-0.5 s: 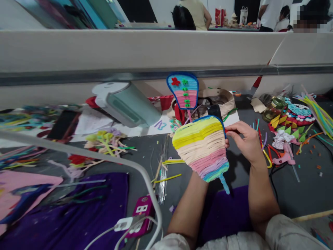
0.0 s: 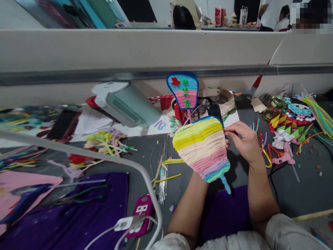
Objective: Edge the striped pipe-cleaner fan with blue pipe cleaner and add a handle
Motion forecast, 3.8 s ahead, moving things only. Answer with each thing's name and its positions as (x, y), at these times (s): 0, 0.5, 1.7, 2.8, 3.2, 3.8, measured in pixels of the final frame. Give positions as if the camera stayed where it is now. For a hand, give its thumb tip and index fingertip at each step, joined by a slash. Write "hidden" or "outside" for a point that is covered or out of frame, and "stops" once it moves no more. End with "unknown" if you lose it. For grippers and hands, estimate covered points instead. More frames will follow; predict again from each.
striped pipe-cleaner fan: hidden (202, 148) hidden hidden hidden (212, 150)
dark blue pipe cleaner: (223, 125) (223, 125) (228, 127) (229, 128) (232, 129) (234, 130)
small red pipe-cleaner piece: (226, 130) (227, 129) (230, 124) (230, 124) (231, 124) (234, 122)
right hand: (227, 132)/(223, 134) (229, 130)/(225, 132) (232, 127)/(230, 127) (233, 127)/(231, 127) (234, 126)/(233, 127) (237, 124)/(236, 124)

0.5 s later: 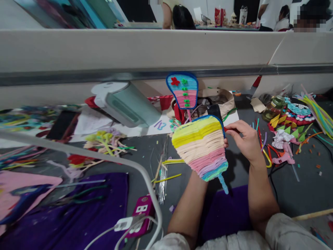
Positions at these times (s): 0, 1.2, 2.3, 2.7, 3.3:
striped pipe-cleaner fan: (202, 148) hidden hidden hidden (212, 150)
dark blue pipe cleaner: (223, 125) (228, 127) (229, 128) (231, 129) (234, 130)
small red pipe-cleaner piece: (226, 129) (229, 124) (230, 124) (231, 124) (234, 122)
right hand: (229, 130)/(225, 132) (231, 127)/(229, 127) (233, 127)/(231, 127) (233, 126)/(232, 126) (237, 124)/(236, 124)

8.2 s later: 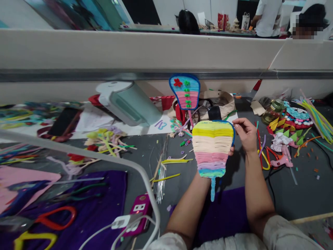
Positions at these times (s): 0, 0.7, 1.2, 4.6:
striped pipe-cleaner fan: (213, 147) (212, 147) (210, 147) (192, 132)
dark blue pipe cleaner: (234, 131) (233, 130) (231, 129) (210, 115)
left hand: (217, 135)/(226, 137) (217, 134)/(226, 137) (212, 133)/(222, 135) (194, 125)/(203, 122)
right hand: (235, 125)/(232, 124) (234, 125)/(230, 125) (232, 126)/(229, 127) (207, 135)/(216, 124)

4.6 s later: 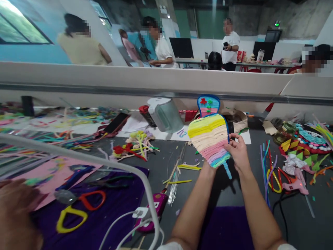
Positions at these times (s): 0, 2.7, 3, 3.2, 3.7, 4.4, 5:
striped pipe-cleaner fan: (211, 140) (242, 141) (231, 149) (230, 164) (235, 195) (235, 199) (234, 199)
dark blue pipe cleaner: (227, 128) (261, 139) (249, 148) (249, 165) (249, 176) (250, 191) (245, 187)
left hand: (213, 135)/(220, 133) (232, 151)/(237, 145) (228, 160)/(230, 155) (233, 178)/(235, 169) (206, 172)/(225, 178) (233, 176)/(234, 167) (234, 173)/(234, 167)

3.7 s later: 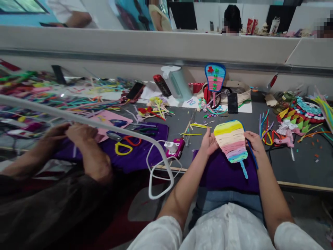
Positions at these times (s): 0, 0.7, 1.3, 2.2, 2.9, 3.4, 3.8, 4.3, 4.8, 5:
striped pipe-cleaner fan: (231, 141) (230, 143) (230, 143) (234, 146) (239, 128) (240, 138) (251, 130) (276, 127) (272, 118) (265, 116)
dark blue pipe cleaner: (243, 128) (243, 139) (239, 136) (246, 136) (240, 110) (236, 121) (248, 113) (261, 118) (261, 114) (262, 96)
left hand: (209, 124)/(224, 130) (230, 128)/(231, 125) (231, 125)/(232, 124) (230, 128)/(232, 122) (225, 119)/(222, 117) (225, 118)/(229, 122) (202, 109)/(217, 106) (223, 113)/(220, 111) (250, 122)/(258, 117) (241, 117)/(240, 123)

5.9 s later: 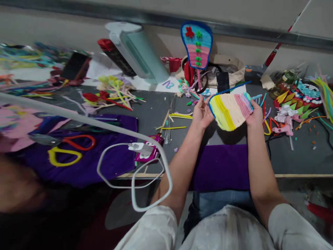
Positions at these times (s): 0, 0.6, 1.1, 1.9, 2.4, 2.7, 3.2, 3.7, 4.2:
striped pipe-cleaner fan: (231, 110) (229, 120) (228, 117) (228, 117) (228, 117) (228, 118) (229, 118) (231, 119) (231, 122)
dark blue pipe cleaner: (222, 92) (220, 106) (220, 105) (221, 107) (221, 107) (220, 108) (221, 109) (223, 110) (223, 112)
left hand: (201, 91)/(215, 95) (215, 110)/(218, 110) (215, 111)/(218, 110) (214, 113)/(217, 114) (216, 113)/(216, 115) (217, 114)/(216, 116) (217, 115)/(216, 117) (220, 116)/(220, 118) (221, 118)/(221, 119)
right hand: (249, 99)/(249, 99) (244, 104)/(246, 106) (245, 103)/(246, 105) (245, 102)/(248, 101) (244, 103)/(247, 101) (244, 103)/(247, 101) (244, 103)/(247, 101) (244, 103)/(247, 101) (242, 106)/(243, 104)

